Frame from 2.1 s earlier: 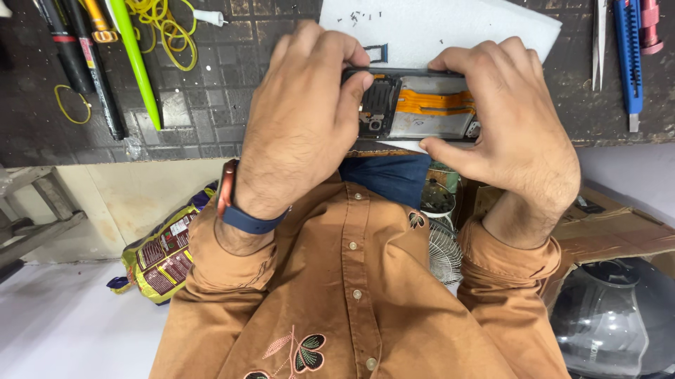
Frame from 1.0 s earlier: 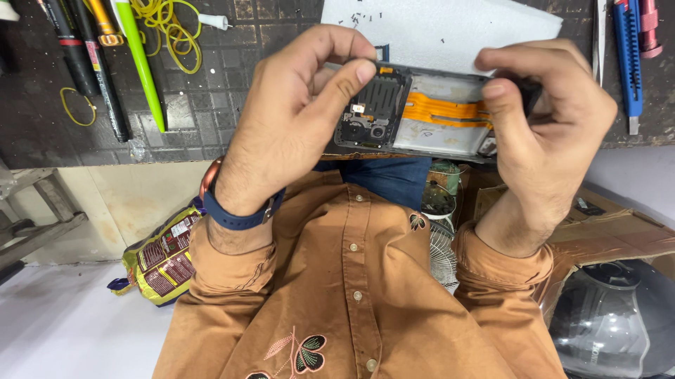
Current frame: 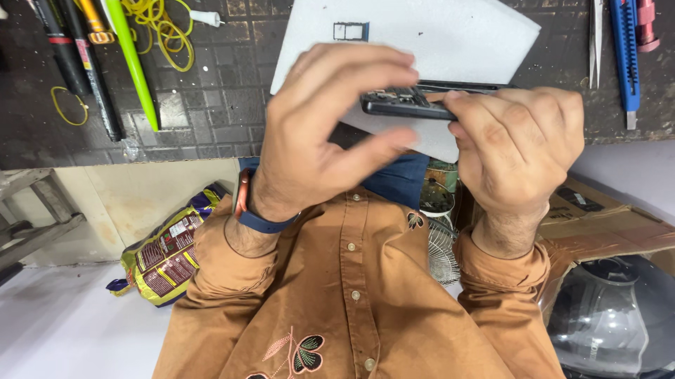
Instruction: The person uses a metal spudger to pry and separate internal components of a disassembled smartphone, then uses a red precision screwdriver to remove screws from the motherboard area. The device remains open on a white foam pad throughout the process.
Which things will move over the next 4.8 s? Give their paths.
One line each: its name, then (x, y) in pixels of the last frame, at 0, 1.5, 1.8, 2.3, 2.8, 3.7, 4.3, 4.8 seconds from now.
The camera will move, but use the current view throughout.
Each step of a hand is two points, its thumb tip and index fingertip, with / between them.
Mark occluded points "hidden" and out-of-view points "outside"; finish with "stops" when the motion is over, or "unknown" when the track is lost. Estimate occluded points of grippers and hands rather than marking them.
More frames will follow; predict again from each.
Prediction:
opened black smartphone: (454, 102) (439, 97) (436, 98) (437, 100) (504, 124) (473, 120) (484, 141) (433, 98)
left hand: (413, 132)/(404, 80) (420, 112)/(420, 87) (416, 111)/(420, 89) (422, 120)/(433, 91) (436, 116)/(448, 91) (456, 156)/(487, 145) (438, 160)/(445, 128) (412, 102)/(422, 69)
right hand: (443, 106)/(454, 95) (485, 109)/(512, 84) (503, 100)/(515, 96) (498, 109)/(512, 98) (569, 153)/(614, 134) (504, 166)/(530, 159) (502, 130)/(552, 124) (421, 100)/(431, 76)

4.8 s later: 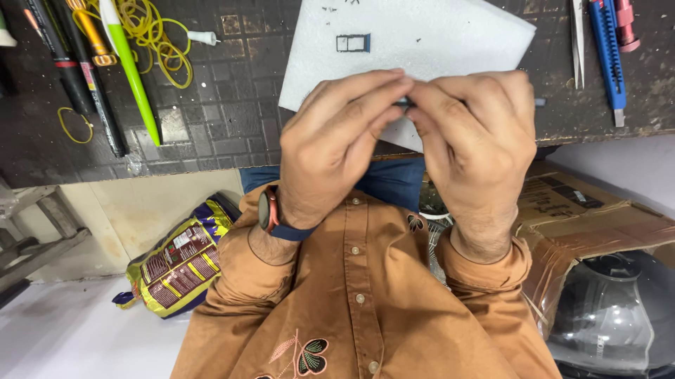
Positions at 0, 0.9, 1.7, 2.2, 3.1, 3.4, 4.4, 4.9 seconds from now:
opened black smartphone: (422, 104) (421, 107) (434, 108) (482, 143) (442, 137) (443, 138) (508, 113) (499, 106)
left hand: (402, 109)/(409, 78) (404, 120)/(409, 98) (459, 125)/(478, 96) (451, 155)/(463, 133) (396, 131)/(395, 110) (392, 133)/(389, 113) (326, 92)/(285, 47) (346, 126)/(314, 84)
right hand: (412, 106)/(419, 84) (434, 122)/(472, 93) (497, 107)/(514, 98) (527, 151)/(566, 143) (446, 164)/(500, 141) (457, 162)/(519, 135) (599, 141)/(608, 129) (594, 124)/(590, 109)

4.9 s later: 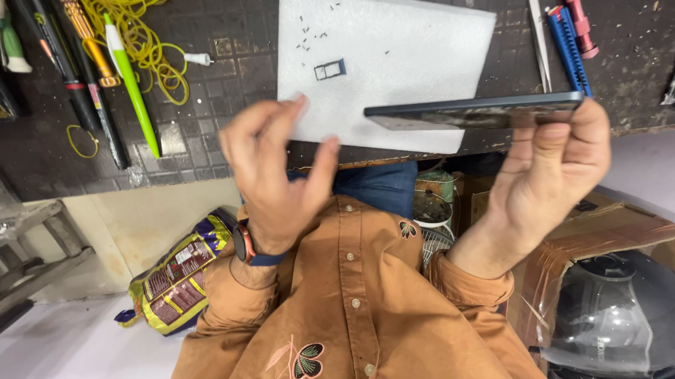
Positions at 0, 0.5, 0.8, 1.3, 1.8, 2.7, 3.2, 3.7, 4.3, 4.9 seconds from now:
opened black smartphone: (475, 112) (461, 141) (431, 154) (454, 158) (413, 180) (387, 111) stops
red precision screwdriver: (580, 21) (580, 21) (580, 21) (580, 21) (580, 21) (580, 21) (580, 21) (580, 21) (578, 18) (609, 24)
left hand: (331, 134)/(298, 96) (380, 179)/(363, 152) (430, 223)/(410, 188) (465, 236)/(448, 193) (374, 255)/(377, 246) (308, 130)/(318, 124) (324, 135)/(321, 122) (340, 145)/(322, 117) (336, 150)/(319, 152) (340, 152)/(323, 147)
right hand: (561, 125)/(557, 111) (509, 126)/(511, 115) (423, 153)/(420, 125) (431, 145)/(423, 112) (445, 135)/(468, 139) (438, 137)/(440, 137) (430, 144)/(441, 135) (464, 122)/(478, 116) (576, 50)/(587, 32) (653, 47)/(640, 25)

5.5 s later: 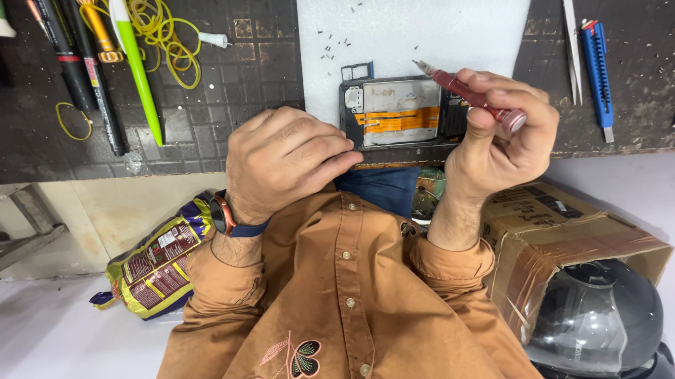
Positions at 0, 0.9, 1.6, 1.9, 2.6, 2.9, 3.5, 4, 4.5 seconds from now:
red precision screwdriver: (470, 95) (439, 124) (427, 122) (427, 123) (428, 126) (429, 127) (429, 125) (403, 166) (381, 164)
right hand: (478, 115)/(497, 94) (415, 126)/(503, 78) (400, 125)/(482, 87) (401, 124)/(483, 91) (403, 126)/(479, 99) (406, 127)/(482, 102) (406, 125)/(478, 101) (379, 152)/(424, 145) (359, 170)/(383, 168)

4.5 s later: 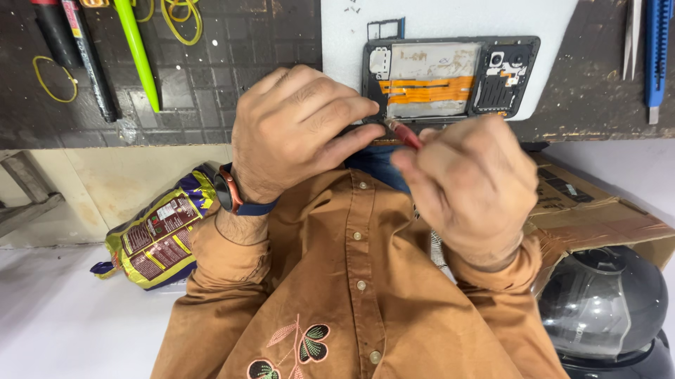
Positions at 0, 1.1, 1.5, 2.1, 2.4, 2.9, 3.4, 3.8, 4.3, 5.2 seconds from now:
red precision screwdriver: (413, 140) hidden hidden hidden hidden (508, 66) outside hidden hidden (459, 48)
left hand: (372, 124)/(366, 107) (368, 125)/(363, 105) (366, 124)/(362, 104) (372, 123)/(362, 105) (377, 123)/(362, 105) (377, 123)/(363, 108) (378, 124)/(363, 108) (379, 123)/(364, 107) (381, 124)/(366, 107) (373, 122)/(359, 82)
right hand: (381, 146)/(411, 144) (411, 164)/(441, 145) (412, 154)/(445, 149) (396, 149)/(438, 131) (379, 156)/(427, 139) (461, 58)/(563, 29) (444, 12)/outside outside outside (429, 52)/(516, 6)

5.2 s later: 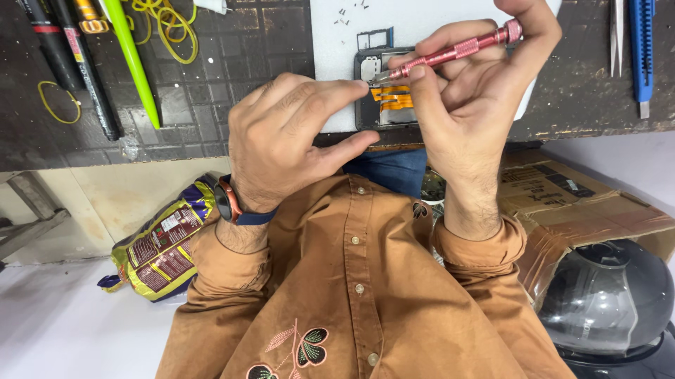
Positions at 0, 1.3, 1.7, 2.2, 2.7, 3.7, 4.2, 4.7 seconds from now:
red precision screwdriver: (448, 54) (447, 51) (448, 51) (448, 52) (448, 53) (448, 52) (448, 55) (426, 104)
right hand: (419, 59)/(501, 12) (424, 53)/outside (420, 53)/outside (420, 54)/outside (418, 55)/outside (419, 50)/outside (420, 57)/(513, 6) (396, 96)/(443, 73)

